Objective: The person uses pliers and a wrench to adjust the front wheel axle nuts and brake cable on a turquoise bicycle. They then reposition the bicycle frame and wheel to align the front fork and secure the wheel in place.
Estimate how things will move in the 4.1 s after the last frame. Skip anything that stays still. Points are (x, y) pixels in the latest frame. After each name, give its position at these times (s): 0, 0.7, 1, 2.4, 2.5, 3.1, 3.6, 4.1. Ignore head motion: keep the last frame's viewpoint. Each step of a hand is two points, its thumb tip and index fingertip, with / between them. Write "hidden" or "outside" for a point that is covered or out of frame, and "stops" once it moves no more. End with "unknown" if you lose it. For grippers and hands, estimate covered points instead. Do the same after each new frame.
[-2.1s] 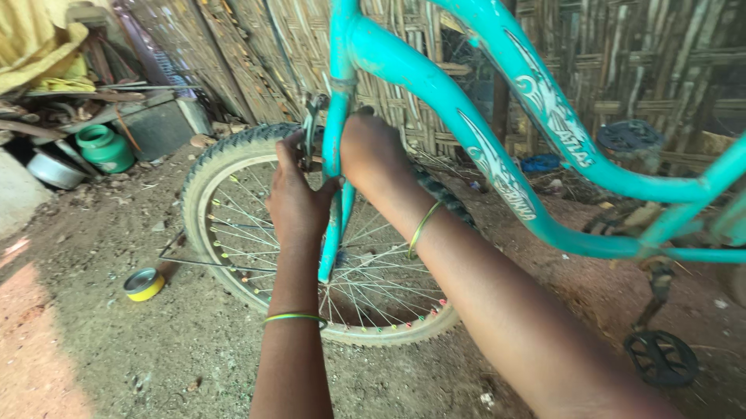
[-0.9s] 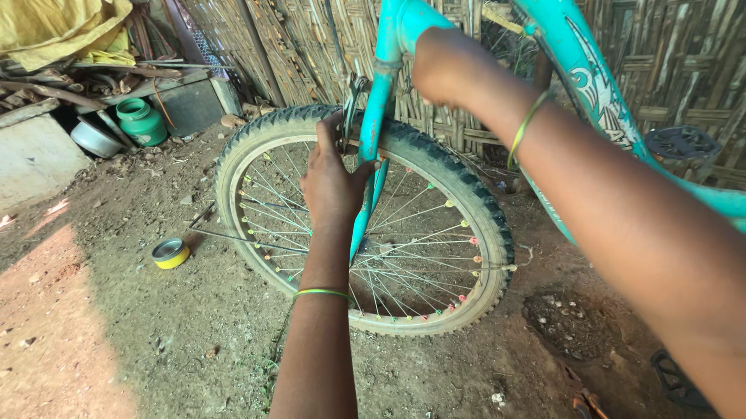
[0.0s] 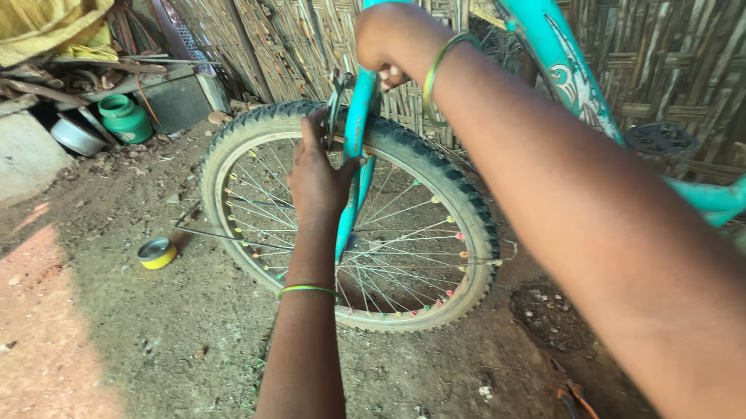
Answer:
small steel wrench: (380, 84) (383, 92) (384, 96) (437, 50) (463, 26) (413, 117) (391, 114) hidden
right hand: (379, 64)/(384, 75) (387, 109)/(390, 119) (388, 97)/(386, 109) (431, 44)/(438, 51) (460, 21)/(438, 35) (418, 139)/(410, 125) (387, 117)/(393, 124) (377, 102)/(372, 125)

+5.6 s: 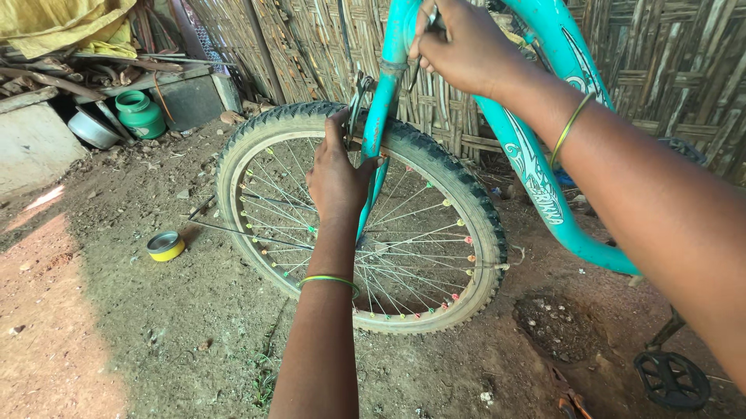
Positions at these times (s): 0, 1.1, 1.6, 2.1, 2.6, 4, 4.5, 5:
small steel wrench: (420, 52) hidden (395, 72) (408, 38) (443, 55) (414, 81) (413, 85) (412, 89)
left hand: (380, 164)/(344, 116) (375, 118)/(335, 68) (380, 133)/(333, 88) (378, 135)/(332, 90) (388, 98)/(349, 55) (366, 136)/(341, 93) (372, 138)/(348, 100) (380, 147)/(351, 98)
right hand: (424, 37)/(422, 31) (398, 35)/(404, 35) (420, 61)/(428, 56) (435, 42)/(429, 33) (444, 44)/(442, 36) (439, 73)/(447, 73) (393, 92)/(396, 83) (415, 137)/(425, 91)

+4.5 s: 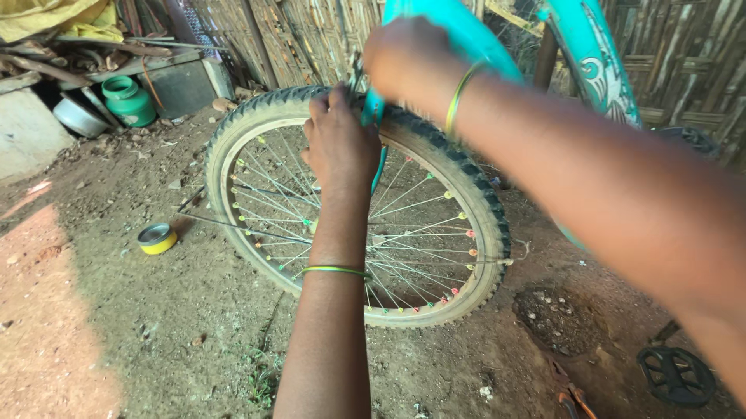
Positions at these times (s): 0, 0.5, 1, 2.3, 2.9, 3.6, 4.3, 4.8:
small steel wrench: (411, 67) (410, 71) (416, 61) hidden (438, 94) (425, 74) (363, 76) (325, 77)
left hand: (367, 125)/(342, 83) (376, 135)/(344, 81) (378, 136)/(343, 82) (369, 141)/(337, 89) (371, 139)/(339, 84) (434, 67)/(440, 78) (326, 106)/(330, 112) (318, 95)/(321, 108)
right hand: (390, 76)/(393, 66) (413, 123)/(424, 73) (417, 53)/(417, 62) (399, 85)/(399, 76) (474, 107)/(455, 99) (446, 108)/(442, 93) (465, 140)/(462, 92) (466, 144)/(447, 111)

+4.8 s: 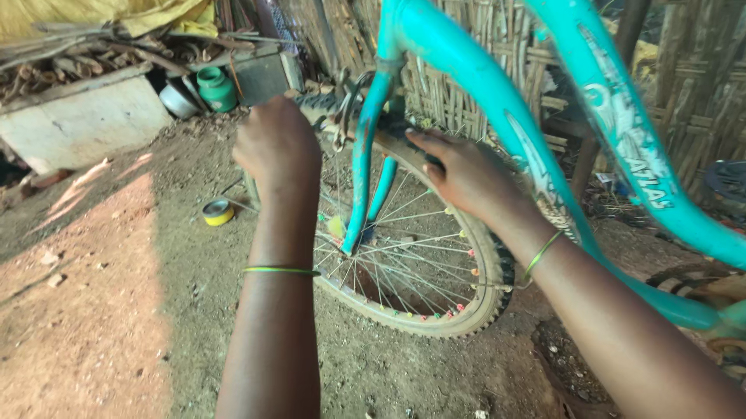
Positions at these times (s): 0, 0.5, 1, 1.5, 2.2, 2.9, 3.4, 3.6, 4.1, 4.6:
small steel wrench: (291, 97) (288, 103) (284, 109) (273, 89) (321, 128) (321, 141) (309, 119) (321, 116) (325, 112) hidden
left hand: (283, 114)/(289, 124) (312, 124)/(315, 131) (294, 115)/(291, 111) (288, 84)/(295, 86) (305, 140)/(308, 137) (295, 133)/(290, 132) (291, 127)/(282, 122) (292, 119)/(290, 113) (298, 117)/(296, 112) (314, 125)/(315, 130)
right hand: (425, 167)/(409, 132) (428, 167)/(411, 131) (435, 173)/(417, 134) (435, 182)/(418, 136) stops

